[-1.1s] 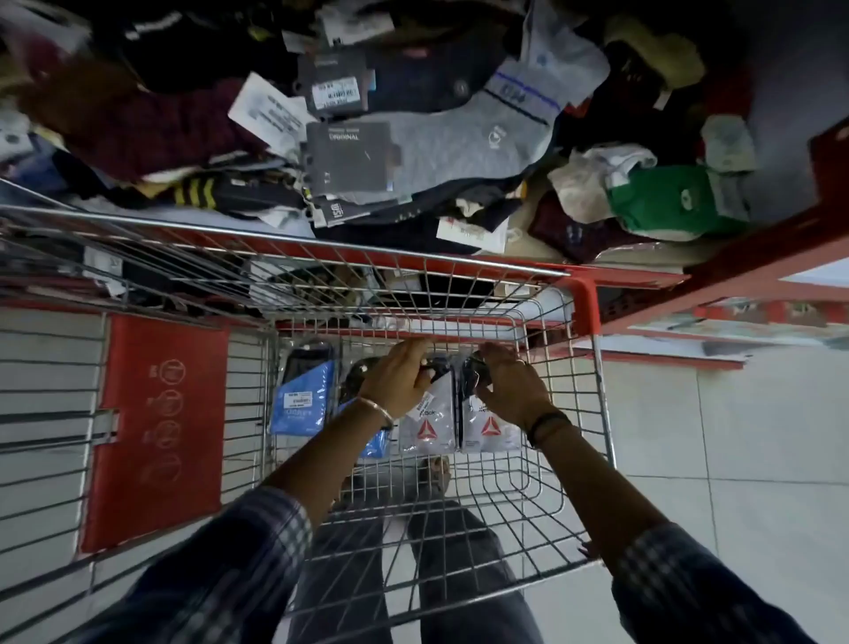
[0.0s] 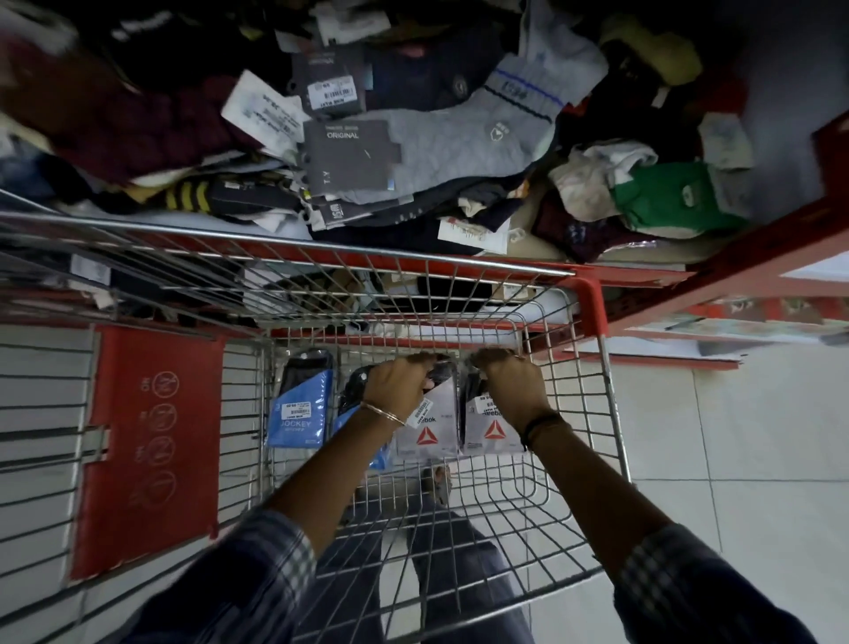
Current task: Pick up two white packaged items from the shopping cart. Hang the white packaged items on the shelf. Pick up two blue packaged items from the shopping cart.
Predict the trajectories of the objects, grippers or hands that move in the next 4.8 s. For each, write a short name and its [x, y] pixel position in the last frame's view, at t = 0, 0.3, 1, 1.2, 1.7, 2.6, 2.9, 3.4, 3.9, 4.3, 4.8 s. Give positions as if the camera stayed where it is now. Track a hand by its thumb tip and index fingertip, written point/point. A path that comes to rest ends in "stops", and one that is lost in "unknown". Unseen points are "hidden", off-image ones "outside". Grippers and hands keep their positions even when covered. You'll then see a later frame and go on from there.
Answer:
white Reebok sock pack: [428, 417] [412, 395] outside hidden hidden hidden hidden hidden hidden hidden hidden
white Reebok sock pack: [488, 414] [493, 390] outside hidden hidden hidden hidden hidden hidden hidden hidden
blue Jockey sock pack: [356, 412] [356, 412] [356, 412] [356, 412] [356, 412] [356, 412] [356, 412] [356, 412] [356, 412] [362, 420] [356, 430]
left hand: [423, 376]/[434, 354] [393, 351]/[416, 311] unknown
right hand: [493, 367]/[474, 355] [532, 402]/[495, 353] unknown

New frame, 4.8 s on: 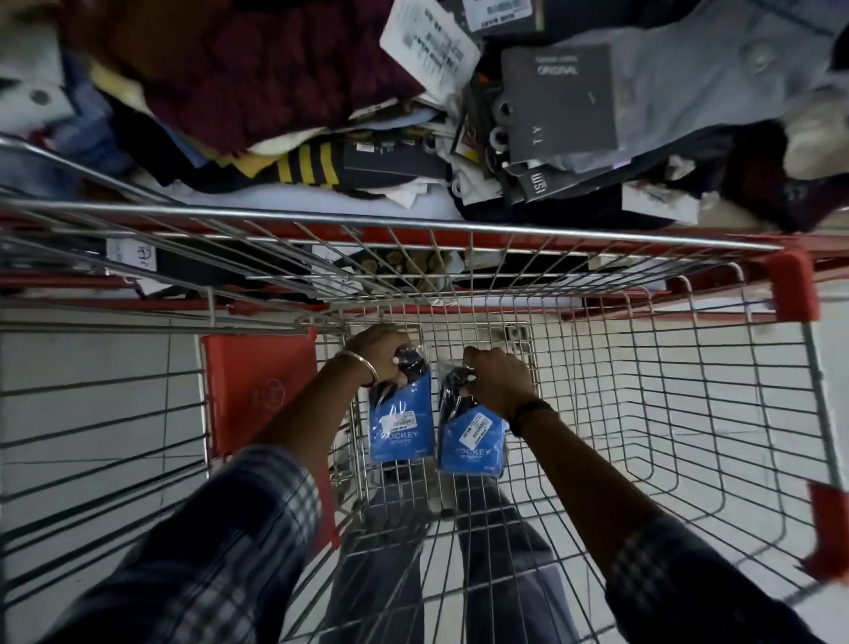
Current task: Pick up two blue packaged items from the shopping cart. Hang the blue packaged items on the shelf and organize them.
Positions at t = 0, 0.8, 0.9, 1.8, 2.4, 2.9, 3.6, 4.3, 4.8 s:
blue Jockey sock pack: [401, 412] [421, 376] [424, 365] hidden hidden hidden hidden hidden hidden
blue Jockey sock pack: [472, 425] [595, 423] [643, 421] hidden hidden hidden hidden hidden hidden
left hand: [404, 385]/[408, 346] [391, 356]/[413, 273] [375, 353]/[404, 247] unknown
right hand: [464, 383]/[469, 362] [616, 348]/[607, 296] [649, 348]/[676, 293] unknown

